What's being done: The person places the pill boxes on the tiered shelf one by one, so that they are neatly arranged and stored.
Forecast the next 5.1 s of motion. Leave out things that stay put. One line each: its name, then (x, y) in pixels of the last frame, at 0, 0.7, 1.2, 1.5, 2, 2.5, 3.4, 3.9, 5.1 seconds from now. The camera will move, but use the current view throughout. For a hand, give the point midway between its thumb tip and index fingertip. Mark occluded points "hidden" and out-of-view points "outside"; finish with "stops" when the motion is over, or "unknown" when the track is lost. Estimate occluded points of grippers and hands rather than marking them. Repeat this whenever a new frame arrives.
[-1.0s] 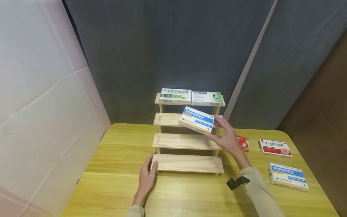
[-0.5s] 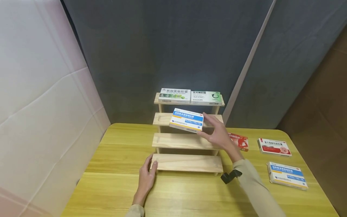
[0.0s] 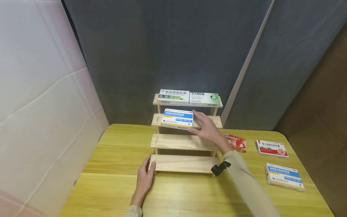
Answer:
right hand: (183, 119) (177, 118) (178, 117) (180, 117) (186, 120) (195, 123) (214, 134) (225, 139) (252, 158)

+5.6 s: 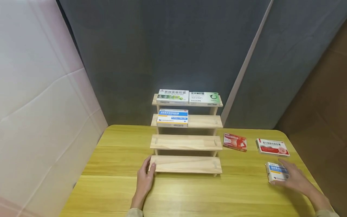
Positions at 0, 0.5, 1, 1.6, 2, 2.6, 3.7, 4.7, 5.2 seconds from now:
blue and white pill box: (284, 175) (285, 174) (286, 175) (281, 172) (276, 165) (266, 155) (240, 135) (217, 123) (209, 121)
right hand: (266, 169) (278, 176) (285, 182) (284, 180) (280, 173) (267, 163) (243, 142) (221, 126) (212, 123)

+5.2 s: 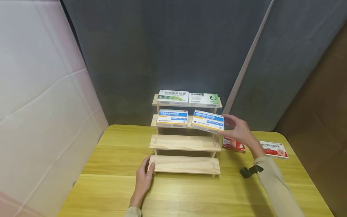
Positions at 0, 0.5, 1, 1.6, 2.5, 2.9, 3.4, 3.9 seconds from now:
right hand: (212, 124) (209, 121) (207, 121) (216, 122) (243, 132) (238, 138) (232, 143) (232, 146)

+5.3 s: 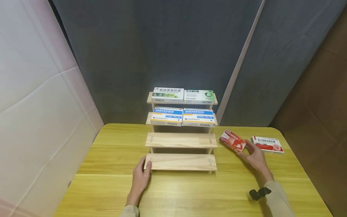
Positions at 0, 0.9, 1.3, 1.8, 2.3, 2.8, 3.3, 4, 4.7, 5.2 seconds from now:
red pill box: (233, 141) (233, 143) (231, 143) (225, 144) (216, 145) (202, 143) (191, 142) (176, 140) (167, 138) (166, 137)
right hand: (233, 145) (234, 148) (232, 149) (227, 149) (219, 147) (205, 144) (194, 142) (180, 139) (171, 137) (169, 137)

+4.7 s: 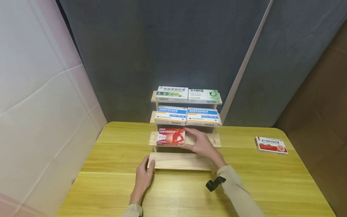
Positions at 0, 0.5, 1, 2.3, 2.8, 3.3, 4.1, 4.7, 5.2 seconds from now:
right hand: (174, 136) (172, 136) (177, 137) (210, 140) (230, 139) (244, 138) (256, 143) (256, 146) (257, 148)

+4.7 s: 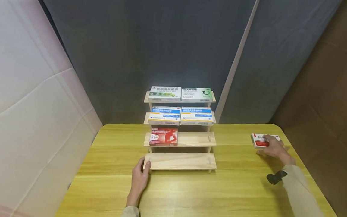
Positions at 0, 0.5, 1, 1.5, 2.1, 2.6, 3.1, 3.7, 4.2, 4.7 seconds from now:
white pill box with red stripe: (267, 141) (267, 144) (262, 145) (263, 146) (262, 146) (261, 147) (258, 148) (252, 149) (245, 148) (229, 148)
right hand: (252, 143) (253, 145) (259, 148) (264, 152) (261, 154) (262, 155) (260, 158) (256, 159) (251, 158) (238, 154)

